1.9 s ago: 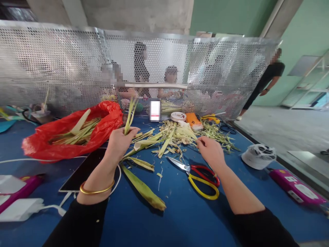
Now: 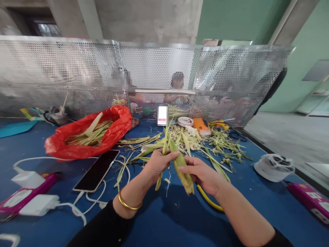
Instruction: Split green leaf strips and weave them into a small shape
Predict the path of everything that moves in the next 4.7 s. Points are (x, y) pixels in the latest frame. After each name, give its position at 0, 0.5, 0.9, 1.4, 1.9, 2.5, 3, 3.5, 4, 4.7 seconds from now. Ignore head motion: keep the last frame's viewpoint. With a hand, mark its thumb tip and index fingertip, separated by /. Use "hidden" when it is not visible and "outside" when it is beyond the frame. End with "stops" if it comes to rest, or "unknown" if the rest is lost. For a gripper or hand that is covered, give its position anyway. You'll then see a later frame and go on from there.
bunch of narrow green leaf strips: (164, 154) (164, 153) (165, 155) (162, 148) (163, 151) (164, 169) (164, 173) (163, 176) (164, 178) (156, 145)
wide green husk leaf: (181, 167) (178, 161) (177, 158) (174, 155) (175, 156) (173, 153) (172, 153) (175, 154) (175, 156) (166, 148)
left hand: (181, 151)/(175, 157) (178, 152)/(173, 157) (175, 153)/(174, 157) (170, 150)/(168, 155) (181, 158)/(178, 157) (181, 158)/(179, 156) (182, 159)/(179, 156) (185, 158)/(181, 159) (182, 156)/(180, 159) (170, 146)/(164, 152)
right hand: (178, 168)/(177, 166) (183, 158)/(181, 158) (183, 161)/(183, 159) (181, 162)/(178, 160) (183, 160)/(187, 161) (181, 159)/(185, 163) (179, 161)/(183, 164) (179, 163)/(182, 165) (182, 159)/(181, 161) (212, 140)/(217, 149)

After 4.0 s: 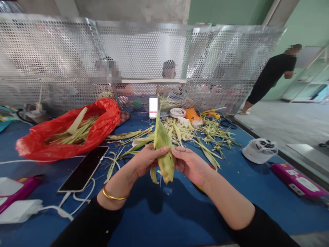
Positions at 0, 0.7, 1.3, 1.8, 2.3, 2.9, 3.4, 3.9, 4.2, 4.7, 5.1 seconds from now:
bunch of narrow green leaf strips: (153, 172) (145, 139) (126, 129) (157, 148) (159, 148) (162, 148) (157, 147) (146, 147) (144, 145) (152, 141) (141, 140)
wide green husk leaf: (163, 149) (154, 142) (139, 137) (129, 143) stops
torn green husk strip: hidden (200, 147) (201, 131) (173, 148) (171, 153) (172, 159) (172, 155) (210, 135) (280, 118) (167, 145) (160, 162)
left hand: (172, 148)/(171, 151) (160, 139)/(154, 145) (141, 132)/(136, 136) (176, 148)/(168, 153) (176, 149)/(167, 154) (177, 147)/(172, 153) (173, 144)/(168, 150) (156, 135)/(151, 141) (154, 134)/(156, 136) (168, 143)/(167, 145) (155, 135)/(158, 134)
right hand: (171, 151)/(170, 153) (201, 129)/(205, 139) (203, 131)/(201, 132) (170, 158)/(172, 150) (172, 154)/(175, 156) (172, 153)/(176, 160) (179, 148)/(180, 151) (214, 128)/(215, 133) (286, 114)/(282, 119) (169, 144)/(173, 153) (162, 174)/(168, 182)

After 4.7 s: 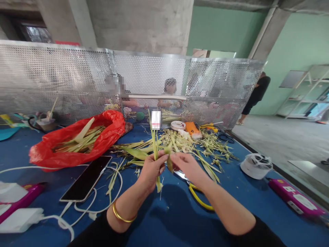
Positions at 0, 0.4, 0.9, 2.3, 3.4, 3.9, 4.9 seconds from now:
bunch of narrow green leaf strips: (156, 152) (146, 151) (166, 161) (148, 150) (149, 150) (156, 149) (157, 151)
torn green husk strip: (169, 156) (163, 173) (175, 181) hidden hidden hidden hidden
left hand: (171, 155)/(170, 157) (159, 147)/(161, 146) (182, 164)/(180, 171) (159, 147)/(161, 148) (164, 150)/(164, 154) (166, 151)/(169, 154) (164, 151)/(168, 157)
right hand: (171, 156)/(175, 165) (164, 185)/(170, 194) (174, 157)/(176, 162) (172, 157)/(164, 167) (172, 158)/(164, 161) (165, 166)/(164, 173) (167, 165)/(172, 171)

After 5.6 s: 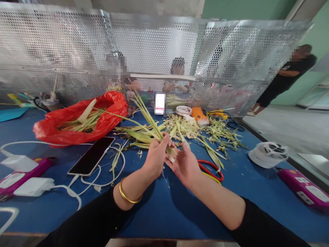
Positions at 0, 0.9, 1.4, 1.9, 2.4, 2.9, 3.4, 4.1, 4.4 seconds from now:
bunch of narrow green leaf strips: (156, 130) (178, 135) (188, 140) (188, 139) (171, 160) (165, 154) (164, 155) (162, 155) (169, 155)
left hand: (170, 134)/(169, 140) (182, 155)/(178, 156) (187, 162)/(182, 164) (185, 149)/(181, 161) (183, 146)/(182, 154) (176, 144)/(177, 152) (176, 145)/(178, 152) (174, 142)/(176, 149) (180, 146)/(181, 154)
right hand: (181, 141)/(173, 145) (171, 145)/(173, 145) (173, 150)/(175, 150) (194, 126)/(196, 129) (178, 139)/(182, 146) (188, 131)/(189, 131) (194, 127)/(194, 131) (199, 131)/(198, 129) (184, 135)/(182, 137)

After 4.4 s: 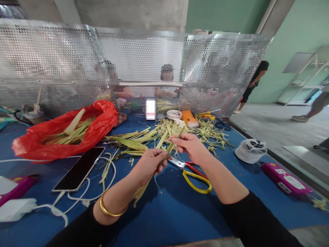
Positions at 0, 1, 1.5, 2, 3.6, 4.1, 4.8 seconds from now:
bunch of narrow green leaf strips: (158, 161) (163, 161) (149, 163) (153, 170) (160, 170) (161, 168) (156, 164)
red and yellow handled scissors: (183, 165) (183, 165) (183, 165) (183, 165) (219, 185) (218, 154) (215, 186)
small round white fan: (250, 150) (250, 150) (250, 150) (251, 147) (220, 144) stops
left hand: (169, 151)/(170, 159) (164, 134)/(166, 136) (155, 138)/(156, 137) (164, 143)/(165, 145) (172, 142)/(171, 142) (171, 143)/(172, 143) (164, 138)/(165, 137)
right hand: (171, 140)/(171, 142) (159, 150)/(159, 161) (215, 146)/(209, 147) (219, 133)/(220, 128) (230, 206)/(218, 184) (219, 149)/(219, 161) (226, 185)/(220, 176)

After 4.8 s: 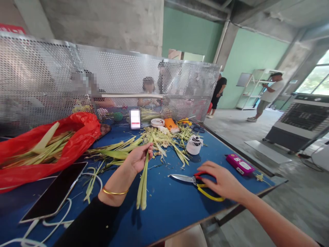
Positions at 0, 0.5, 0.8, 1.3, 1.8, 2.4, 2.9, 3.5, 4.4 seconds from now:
bunch of narrow green leaf strips: (145, 170) (142, 173) (140, 171) (140, 160) (146, 166) (140, 161) (141, 159) (150, 157) (129, 168)
small round white fan: (194, 145) (202, 145) (207, 147) stops
left hand: (151, 145)/(151, 144) (152, 145)/(153, 146) (155, 145)/(156, 147) (156, 144)/(156, 148) (160, 165)/(161, 170) (156, 147)/(156, 150) (152, 148)/(155, 149) (160, 154)/(161, 153) (155, 154)/(158, 156)
right hand: (203, 177)/(198, 171) (197, 143)/(203, 137) (193, 139)/(198, 128) (162, 146)/(162, 153) (164, 151)/(165, 155) (162, 150)/(166, 155) (159, 157)/(160, 164) (163, 146)/(166, 153) (159, 153)/(160, 161)

